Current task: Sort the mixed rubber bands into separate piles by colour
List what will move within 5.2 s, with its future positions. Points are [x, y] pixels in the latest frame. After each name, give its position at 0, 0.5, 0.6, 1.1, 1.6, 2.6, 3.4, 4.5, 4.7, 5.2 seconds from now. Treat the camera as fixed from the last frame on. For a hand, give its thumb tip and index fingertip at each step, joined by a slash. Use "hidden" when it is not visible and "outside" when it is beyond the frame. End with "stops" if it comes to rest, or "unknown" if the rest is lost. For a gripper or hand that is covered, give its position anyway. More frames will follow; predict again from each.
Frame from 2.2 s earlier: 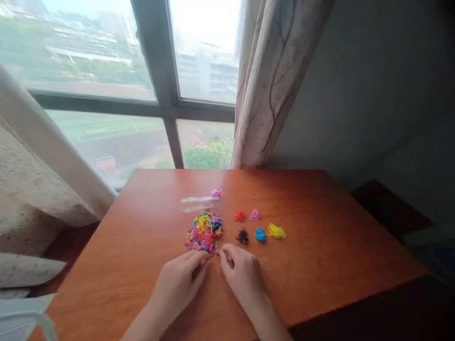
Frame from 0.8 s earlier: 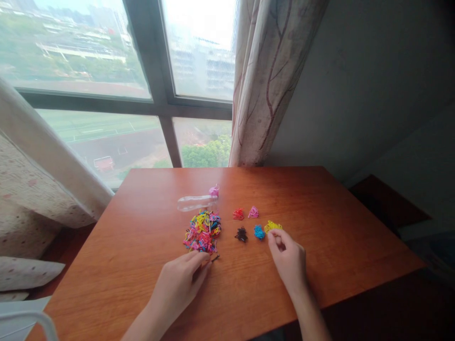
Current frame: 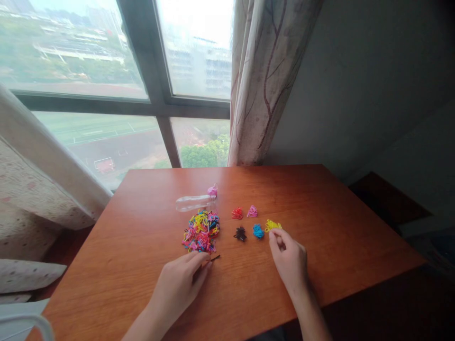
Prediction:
black rubber band: [215, 258] [214, 257] [215, 254] [238, 231] hidden hidden hidden hidden hidden hidden
pink rubber band: hidden hidden hidden hidden hidden hidden [213, 244] [252, 213] [252, 213] hidden
left hand: [206, 263]/[210, 263] [207, 261]/[210, 263] [207, 259]/[211, 258] [232, 231]/[233, 236] [222, 235]/[223, 239] [200, 252]/[202, 253] [196, 254]/[199, 250] [196, 254]/[201, 252] [196, 255]/[202, 252] [197, 253]/[200, 248]
right hand: [273, 234]/[270, 235] [232, 254]/[226, 257] [233, 255]/[227, 259] [232, 259]/[225, 262] [232, 259]/[227, 264] [230, 258]/[226, 264] [220, 248]/[215, 248] [258, 215]/[257, 216] [258, 216]/[257, 217] [229, 251]/[225, 257]

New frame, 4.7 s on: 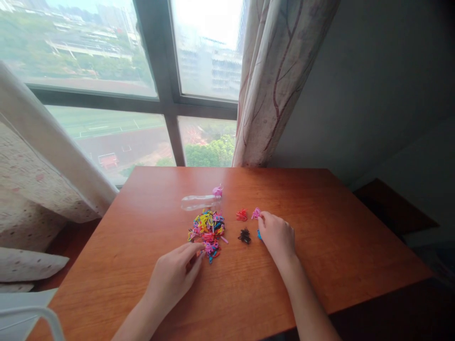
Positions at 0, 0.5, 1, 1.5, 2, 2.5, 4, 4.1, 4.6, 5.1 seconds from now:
blue rubber band: hidden hidden hidden [203, 254] [257, 234] [259, 229] hidden hidden hidden hidden
red rubber band: hidden hidden hidden hidden hidden hidden [214, 261] [216, 261] [245, 216] [243, 215]
left hand: [200, 255]/[205, 252] [201, 253]/[204, 248] [207, 261]/[207, 262] [199, 257]/[201, 255] [248, 236]/[251, 239] [253, 227]/[255, 228] [200, 262]/[207, 258] [201, 261]/[208, 259] [202, 264]/[207, 264] [201, 262]/[207, 264]
right hand: [262, 218]/[261, 219] [233, 252]/[228, 258] [233, 255]/[228, 261] [232, 256]/[228, 263] [235, 262]/[229, 263] [232, 260]/[228, 262] [224, 263]/[219, 269] [223, 263]/[219, 268] [250, 216]/[248, 220] [249, 217]/[247, 219]

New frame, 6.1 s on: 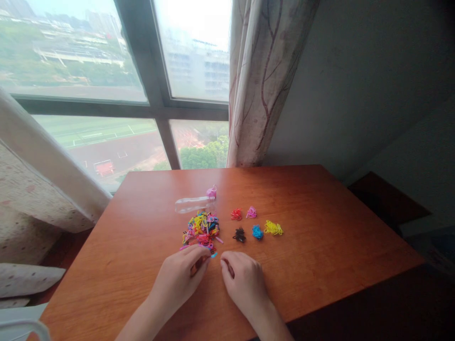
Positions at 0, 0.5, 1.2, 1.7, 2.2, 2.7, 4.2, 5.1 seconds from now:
blue rubber band: [213, 256] [258, 229] hidden hidden hidden hidden hidden hidden
pink rubber band: hidden hidden hidden hidden hidden hidden [207, 251] [236, 240]
left hand: [205, 259]/[210, 260] [250, 233]/[253, 235] [210, 235]/[212, 235] [188, 250]/[190, 246] [197, 252]/[201, 246] [193, 255]/[197, 254] [199, 258]/[201, 257] [199, 259]/[199, 258]
right hand: [228, 263]/[224, 270] [230, 265]/[225, 266] [228, 263]/[223, 268] [224, 256]/[222, 239] [215, 248]/[211, 226] [217, 256]/[205, 245] [210, 256]/[208, 261] [242, 244]/[239, 247]

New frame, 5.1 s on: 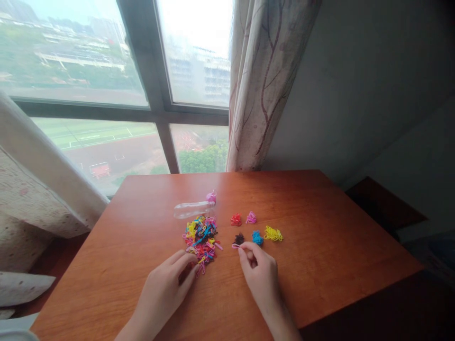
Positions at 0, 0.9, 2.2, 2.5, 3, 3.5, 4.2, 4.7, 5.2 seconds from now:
yellow rubber band: hidden hidden [210, 265] [272, 236] [281, 235] hidden hidden hidden hidden
pink rubber band: hidden hidden hidden hidden hidden hidden [203, 256] [253, 215] hidden
left hand: [197, 267]/[198, 265] [197, 267]/[200, 268] [198, 270]/[203, 270] [195, 268]/[198, 266] [193, 266]/[196, 263] [194, 279]/[195, 280] [200, 258]/[203, 260] [251, 215]/[248, 216] [230, 223]/[231, 225]
right hand: [241, 250]/[239, 253] [245, 231]/[241, 231] [219, 268]/[215, 271] [274, 243]/[274, 243] [286, 238]/[284, 238] [238, 259]/[232, 260] [227, 273]/[220, 279] stops

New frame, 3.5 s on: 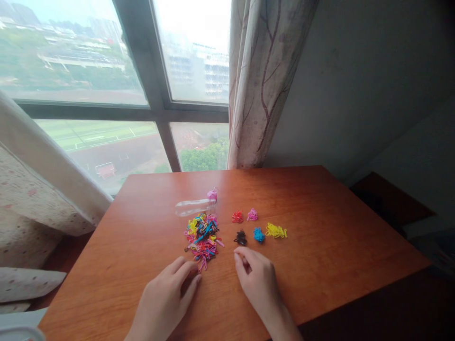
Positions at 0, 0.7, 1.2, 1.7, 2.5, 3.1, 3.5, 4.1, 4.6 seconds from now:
pink rubber band: hidden [204, 252] [255, 212] hidden hidden hidden hidden hidden hidden
black rubber band: hidden hidden hidden hidden [213, 256] [218, 258] [242, 241] hidden hidden
left hand: [197, 275]/[198, 276] [202, 255]/[204, 257] [252, 212]/[249, 213] [231, 220]/[232, 222] [195, 265]/[200, 265] stops
right hand: [240, 256]/[233, 257] [229, 269]/[222, 275] [229, 269]/[220, 271] [229, 269]/[221, 272] [220, 260]/[216, 262] [226, 259]/[222, 264] [248, 242]/[245, 245] [232, 255]/[227, 259] [216, 271]/[212, 277]

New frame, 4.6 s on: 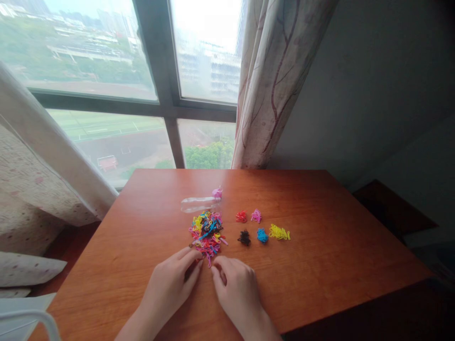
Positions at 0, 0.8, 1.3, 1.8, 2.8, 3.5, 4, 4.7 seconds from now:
left hand: [198, 263]/[203, 264] [200, 265]/[200, 264] [197, 264]/[198, 268] [203, 267]/[202, 268] [203, 262]/[207, 262] [201, 255]/[205, 253] [199, 257]/[205, 253] [204, 262]/[209, 262]

